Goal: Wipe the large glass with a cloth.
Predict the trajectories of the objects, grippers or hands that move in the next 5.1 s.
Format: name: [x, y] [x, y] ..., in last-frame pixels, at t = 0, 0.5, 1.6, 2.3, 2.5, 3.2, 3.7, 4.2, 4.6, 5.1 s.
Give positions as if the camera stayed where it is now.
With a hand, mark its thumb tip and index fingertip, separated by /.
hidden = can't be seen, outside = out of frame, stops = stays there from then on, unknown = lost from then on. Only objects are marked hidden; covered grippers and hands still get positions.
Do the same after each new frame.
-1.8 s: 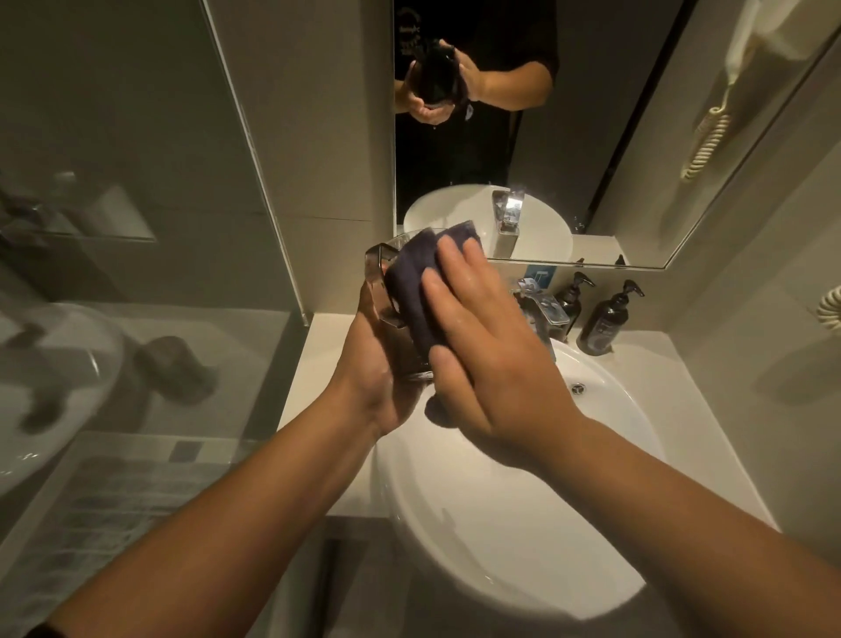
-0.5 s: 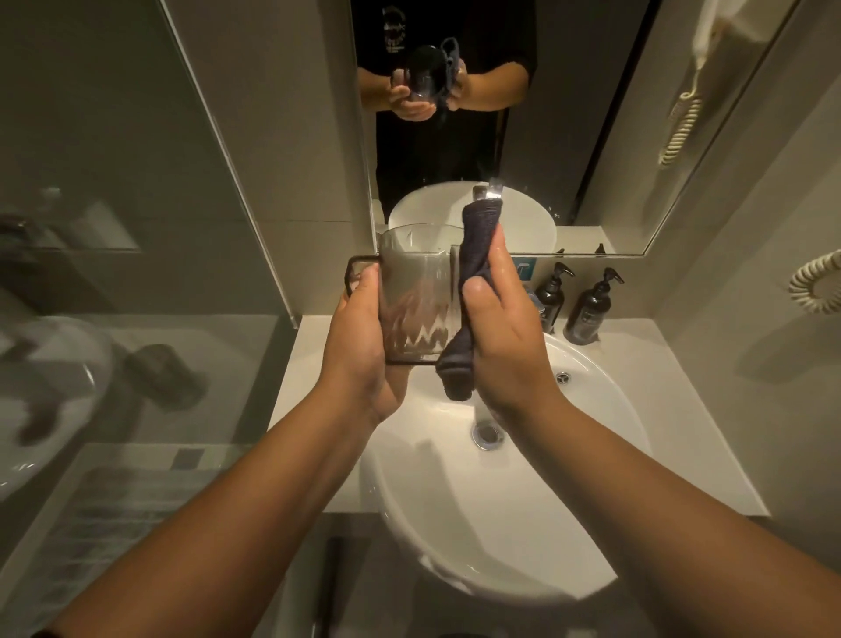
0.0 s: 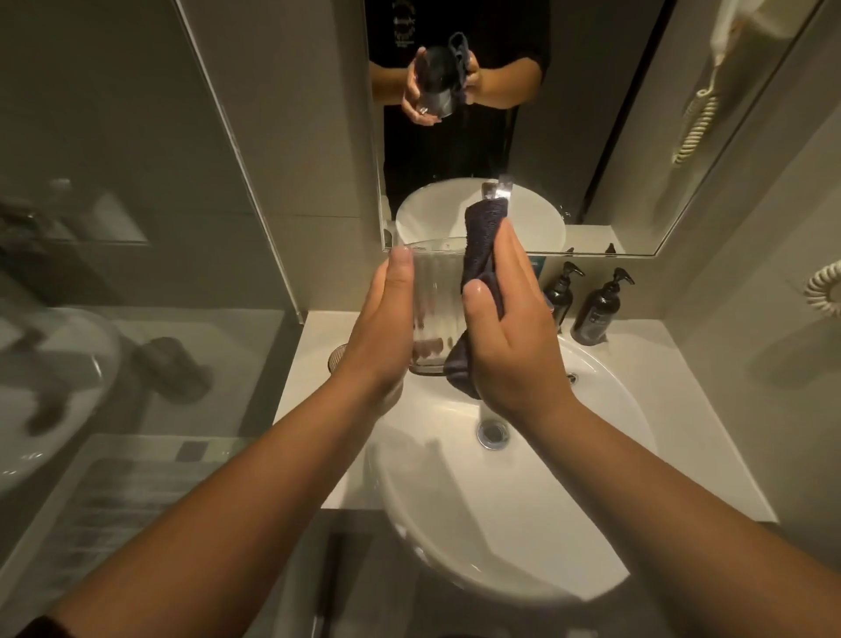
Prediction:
large clear glass mug: [435, 305] [410, 329] hidden [420, 308] [403, 280] [393, 298] [396, 293] [391, 294] [388, 302] [385, 295]
dark purple cloth: [478, 283] [430, 270] [413, 270] [458, 278] [444, 279] [492, 319] [406, 332] [521, 335] [392, 286] [432, 327]
left hand: [400, 237]/[426, 248] [382, 250]/[450, 253] [357, 252]/[442, 251] [411, 245]/[419, 256] [359, 221]/[416, 247] [354, 254]/[402, 281] [359, 259]/[425, 300] [346, 256]/[402, 276] [367, 258]/[426, 274] [349, 258]/[399, 285]
right hand: [475, 279]/[497, 214] [430, 322]/[439, 247] [411, 331]/[426, 257] [441, 293]/[473, 218] [450, 307]/[446, 237] [496, 332]/[467, 293] [423, 378]/[394, 357] [534, 330]/[515, 285] [440, 325]/[401, 286] [471, 377]/[437, 332]

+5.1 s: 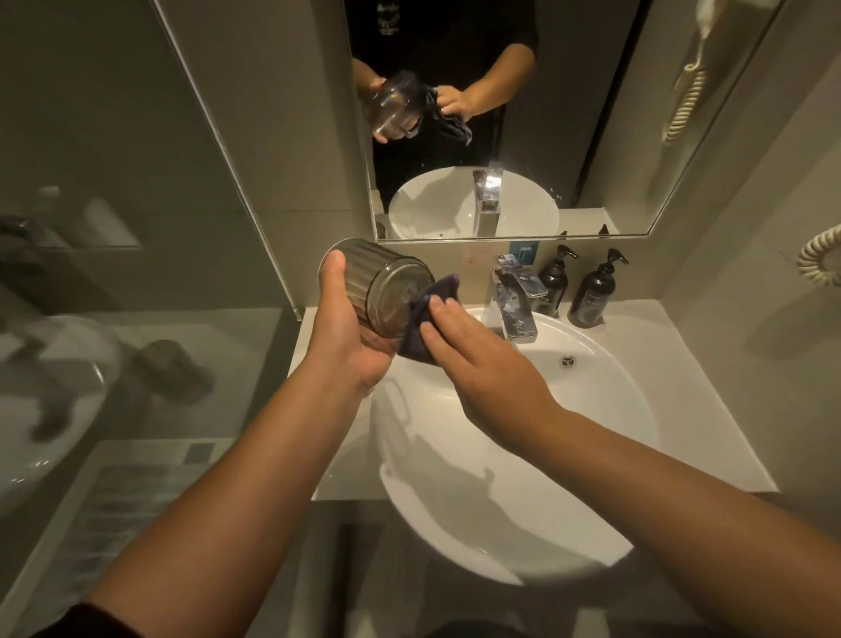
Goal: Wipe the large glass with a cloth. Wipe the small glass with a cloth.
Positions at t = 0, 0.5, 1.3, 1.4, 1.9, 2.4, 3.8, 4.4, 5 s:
large clear glass mug: [378, 285] [385, 356] [444, 528] [446, 541] [433, 533] [368, 322] [365, 310] stops
dark purple cloth: [427, 316] [541, 492] [506, 528] [501, 533] [544, 564] stops
left hand: [340, 249]/[392, 275] [398, 347]/[354, 320] [481, 557]/[417, 459] [486, 577]/[412, 468] [479, 592]/[384, 489] [362, 352]/[338, 286] [355, 325]/[345, 292] [333, 318]/[317, 302] [356, 386]/[325, 345]
right hand: [468, 362]/[431, 319] [538, 485]/[508, 463] [509, 618]/[512, 543] [510, 619]/[514, 540] [454, 603]/[453, 500] [369, 355]/[386, 291] [363, 323]/[379, 295] [382, 315]/[393, 293] [366, 372]/[363, 340]

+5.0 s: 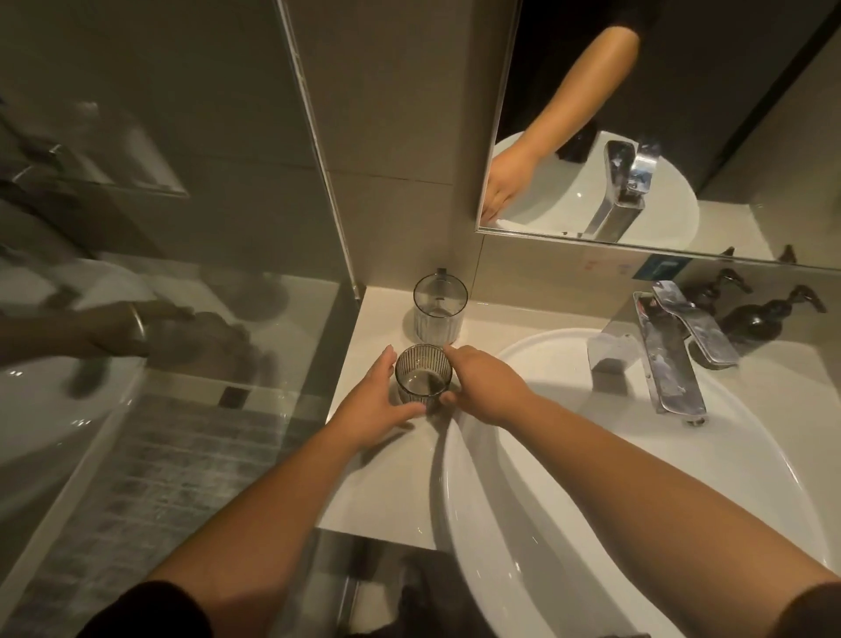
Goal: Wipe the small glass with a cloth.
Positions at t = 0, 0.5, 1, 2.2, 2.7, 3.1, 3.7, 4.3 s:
small ribbed smoky glass: [423, 378] [438, 350] [507, 422] outside [554, 637] [577, 599] [604, 576] [689, 531]
dark purple cloth: outside outside outside outside [725, 606] [620, 530] [618, 547] [697, 567]
left hand: [426, 410]/[392, 348] [449, 388]/[423, 322] [526, 463]/[493, 379] outside/[512, 625] outside/[542, 579] outside/[588, 512] outside/[653, 506] [658, 443]/[715, 498]
right hand: [442, 396]/[440, 352] [459, 376]/[453, 323] [609, 495]/[603, 432] outside outside outside/[697, 615] outside/[639, 634] outside

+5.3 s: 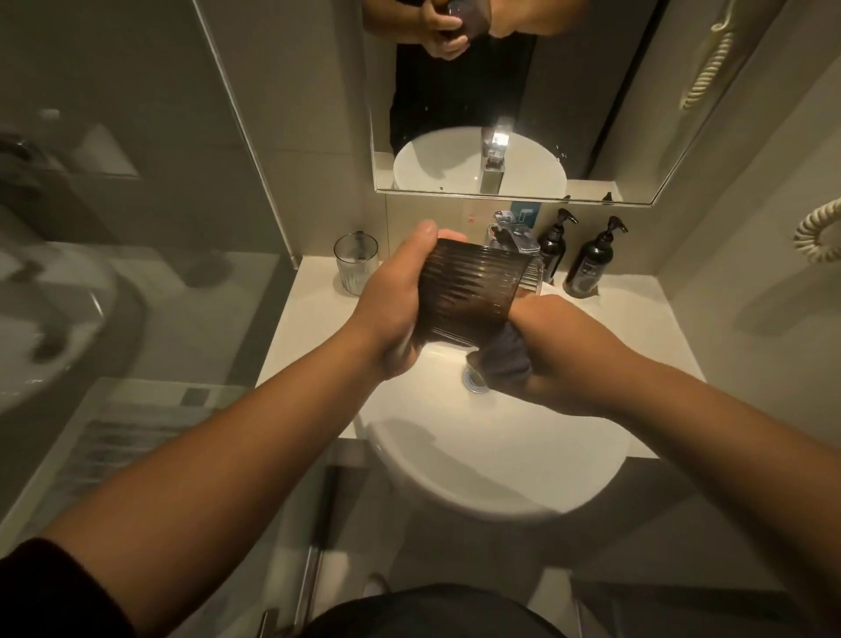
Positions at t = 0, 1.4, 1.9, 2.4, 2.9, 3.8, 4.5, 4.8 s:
small ribbed smoky glass: [476, 292] [468, 294] [462, 277] [469, 273] [474, 264] [465, 270] [426, 242] [435, 248]
dark purple cloth: [495, 345] [513, 306] [498, 317] [521, 295] [508, 313] [503, 315] [536, 230] [505, 238]
left hand: [431, 223]/[473, 250] [427, 253]/[450, 235] [413, 214]/[453, 226] [424, 224]/[454, 203] [436, 205]/[462, 207] [448, 207]/[480, 229] [411, 220]/[414, 209] [389, 219]/[429, 232]
right hand: [469, 359]/[484, 354] [463, 320]/[445, 277] [454, 329]/[449, 298] [478, 320]/[465, 280] [461, 325]/[457, 296] [462, 325]/[461, 308] [534, 210]/[519, 195] [475, 262]/[485, 215]

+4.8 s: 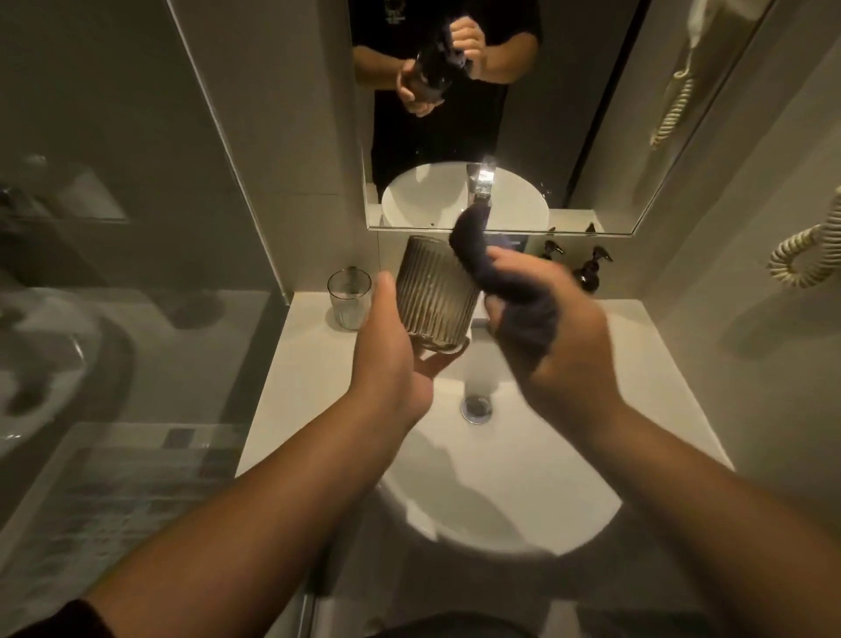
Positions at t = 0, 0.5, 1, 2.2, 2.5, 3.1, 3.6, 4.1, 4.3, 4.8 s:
small ribbed smoky glass: [436, 292] [422, 323] [428, 323] [443, 311] [431, 323] [447, 309] [427, 314] [437, 317] stops
dark purple cloth: [510, 287] [438, 284] [456, 303] [478, 280] [456, 272] [489, 282] [457, 271] [482, 285] [468, 276] [484, 297]
left hand: [391, 267]/[429, 276] [408, 278]/[453, 273] [388, 274]/[451, 288] [405, 251]/[454, 274] [397, 246]/[459, 252] [403, 247]/[453, 276] [393, 250]/[468, 269] [390, 251]/[435, 279] [403, 240]/[467, 271] [399, 240]/[467, 280]
right hand: [481, 310]/[489, 265] [421, 346]/[435, 265] [461, 300]/[458, 252] [481, 295]/[497, 240] [461, 304]/[468, 252] [488, 287]/[498, 239] [461, 301]/[474, 242] [482, 291]/[493, 241] [472, 295]/[486, 239] [488, 279]/[493, 235]

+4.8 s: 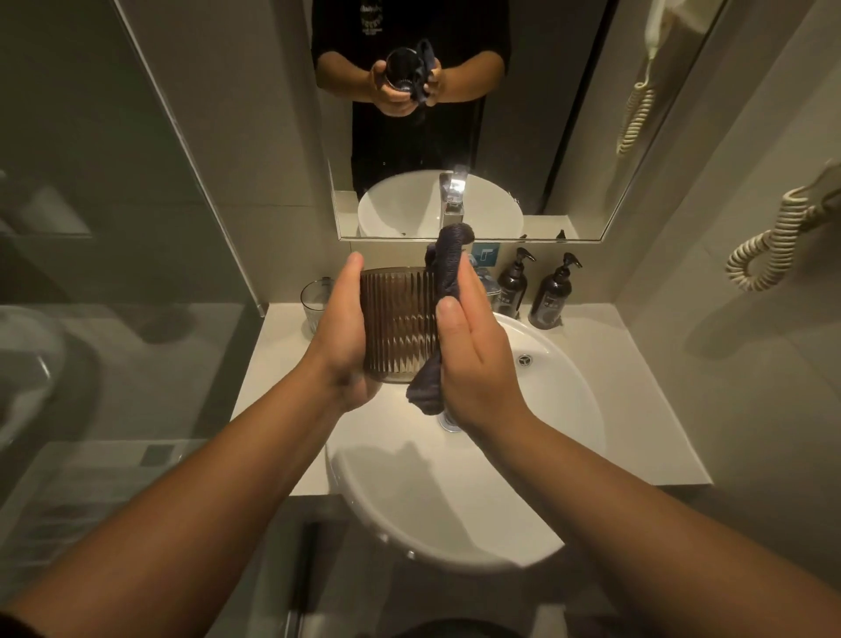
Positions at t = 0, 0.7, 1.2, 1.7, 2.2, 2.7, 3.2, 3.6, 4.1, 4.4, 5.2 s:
small ribbed smoky glass: [399, 325] [392, 321] [397, 311] [401, 323] [376, 318] [370, 310] [387, 308] [374, 320] [369, 313] [370, 320] [360, 322]
dark purple cloth: [442, 309] [419, 280] [428, 284] [432, 295] [487, 343] [389, 310] [391, 338] [453, 405] [377, 314] [384, 315] [453, 466]
left hand: [358, 253]/[428, 292] [362, 252]/[430, 277] [351, 249]/[401, 283] [364, 257]/[429, 292] [334, 271]/[384, 298] [353, 274]/[396, 306] [352, 274]/[415, 308] [337, 281]/[384, 305] [353, 283]/[400, 308] [348, 285]/[397, 306] [329, 283]/[356, 306]
right hand: [442, 292]/[450, 248] [422, 308]/[433, 250] [430, 286]/[441, 240] [432, 310]/[441, 258] [482, 319]/[470, 311] [411, 354]/[390, 317] [406, 367]/[384, 359] [462, 386]/[426, 367] [411, 353]/[377, 314] [423, 347]/[380, 309] [438, 447]/[422, 440]

